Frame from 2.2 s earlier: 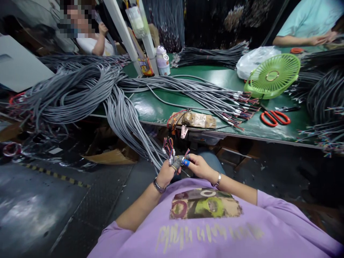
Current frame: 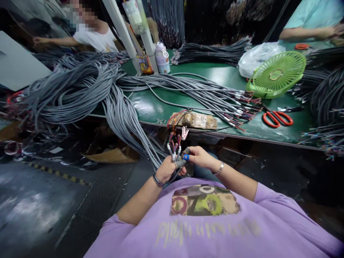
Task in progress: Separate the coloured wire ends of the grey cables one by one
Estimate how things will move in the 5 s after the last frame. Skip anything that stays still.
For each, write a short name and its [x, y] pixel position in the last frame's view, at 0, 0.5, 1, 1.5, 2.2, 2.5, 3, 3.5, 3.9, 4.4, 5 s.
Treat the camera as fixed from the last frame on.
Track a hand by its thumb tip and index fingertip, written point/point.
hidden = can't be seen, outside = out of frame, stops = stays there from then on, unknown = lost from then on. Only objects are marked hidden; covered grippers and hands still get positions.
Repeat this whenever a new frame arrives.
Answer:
bundle of grey cables with coloured wire ends: [175, 153] [172, 150] [172, 151] [177, 154] [172, 153] [170, 151] [170, 141] [171, 139] [171, 140] stops
left hand: [187, 160]/[185, 169] [185, 152]/[185, 157] [185, 153]/[185, 159] [189, 157]/[189, 166] [185, 155]/[186, 163] [183, 153]/[184, 159] [182, 147]/[182, 150] [183, 146]/[183, 148] stops
right hand: [182, 158]/[186, 159] [186, 149]/[186, 151] [181, 148]/[184, 151] [188, 141]/[191, 144] [183, 152]/[185, 153] [184, 148]/[185, 152] [186, 131]/[181, 138] [188, 125]/[181, 133] [191, 125]/[181, 133] [187, 129]/[183, 136] [187, 125]/[181, 132]

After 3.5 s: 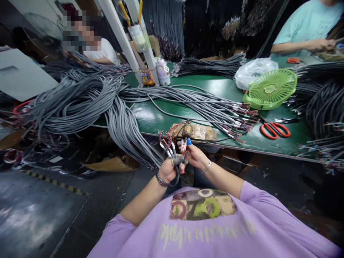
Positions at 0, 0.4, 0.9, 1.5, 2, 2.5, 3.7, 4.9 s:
bundle of grey cables with coloured wire ends: [171, 150] [171, 152] [169, 156] [170, 153] [169, 159] [169, 157] [174, 160] [173, 155]
left hand: [183, 158]/[183, 160] [183, 159]/[184, 162] [183, 159]/[184, 163] [183, 157]/[184, 160] [183, 161]/[185, 165] [183, 159]/[184, 162] [189, 167]/[189, 171] [186, 157]/[186, 162]
right hand: [187, 137]/[181, 145] [190, 136]/[181, 144] [186, 141]/[183, 147] [187, 137]/[181, 144] [187, 141]/[182, 146] [186, 138]/[182, 144] [183, 163]/[184, 163] [187, 138]/[182, 144]

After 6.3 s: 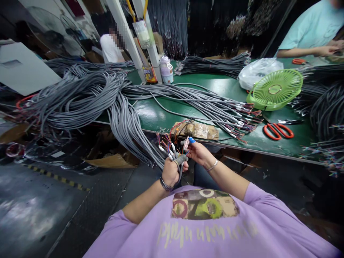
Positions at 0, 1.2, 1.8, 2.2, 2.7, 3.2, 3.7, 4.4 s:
bundle of grey cables with coloured wire ends: [171, 153] [178, 160] [176, 159] [170, 158] [172, 158] [171, 159] [170, 158] [171, 149]
left hand: [186, 155]/[186, 159] [191, 167]/[191, 171] [190, 165]/[189, 169] [184, 159]/[184, 165] [186, 162]/[186, 166] [185, 161]/[184, 166] [184, 160]/[184, 167] [186, 154]/[185, 157]
right hand: [189, 137]/[184, 142] [183, 163]/[185, 163] [184, 161]/[186, 162] [185, 159]/[187, 160] [184, 157]/[188, 161] [184, 159]/[186, 160] [184, 158]/[186, 159] [190, 138]/[186, 146]

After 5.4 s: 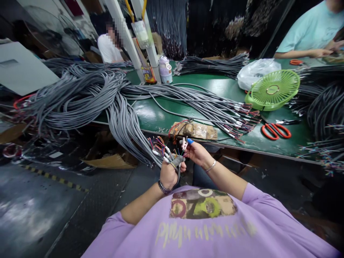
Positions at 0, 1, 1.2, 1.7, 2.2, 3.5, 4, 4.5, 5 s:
bundle of grey cables with coloured wire ends: [167, 156] [170, 159] [178, 159] [174, 159] [168, 157] [172, 160] [170, 154] [171, 151] [169, 156]
left hand: [182, 156]/[183, 160] [185, 160]/[185, 165] [192, 169]/[190, 176] [187, 163]/[187, 167] [183, 159]/[182, 163] [186, 164]/[186, 166] [183, 158]/[184, 161] [185, 155]/[185, 158] [183, 158]/[184, 161]
right hand: [188, 139]/[182, 143] [186, 155]/[185, 158] [183, 163]/[185, 165] [187, 162]/[188, 162] [187, 159]/[188, 162] [180, 159]/[182, 160] [187, 141]/[184, 147] [187, 137]/[182, 142] [187, 139]/[184, 145]

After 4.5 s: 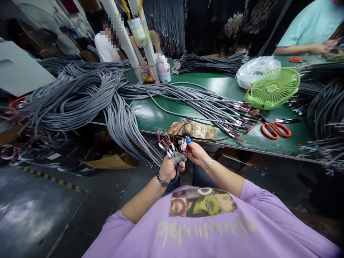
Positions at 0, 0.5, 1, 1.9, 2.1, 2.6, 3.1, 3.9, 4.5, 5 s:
bundle of grey cables with coloured wire ends: [170, 151] [168, 157] [170, 152] [173, 159] [174, 160] [172, 160] [172, 160] [167, 155] [170, 151] [170, 153]
left hand: [184, 155]/[184, 158] [182, 158]/[183, 161] [183, 154]/[184, 159] [186, 164]/[186, 169] [188, 170]/[186, 175] [185, 164]/[185, 167] [184, 164]/[185, 168] [181, 158]/[182, 161] [184, 154]/[184, 157] [184, 156]/[183, 159]
right hand: [186, 137]/[181, 143] [186, 139]/[183, 145] [189, 138]/[182, 146] [185, 162]/[187, 163] [184, 166]/[187, 166] [187, 155]/[189, 157] [182, 162]/[184, 162] [190, 139]/[185, 148] [189, 137]/[183, 145] [191, 135]/[181, 144]

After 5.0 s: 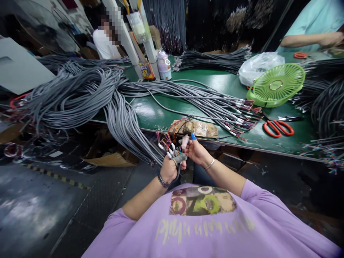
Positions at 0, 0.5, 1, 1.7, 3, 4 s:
bundle of grey cables with coloured wire ends: [171, 151] [168, 153] [170, 151] [174, 157] [170, 153] [169, 151]
left hand: [184, 155]/[184, 158] [182, 153]/[183, 156] [184, 152]/[184, 156] [188, 163]/[188, 166] [183, 153]/[184, 159] [181, 152]/[183, 157]
right hand: [192, 133]/[181, 142] [188, 137]/[183, 143] [188, 132]/[182, 140] [184, 159]/[185, 159] [192, 135]/[184, 144] [189, 133]/[183, 140]

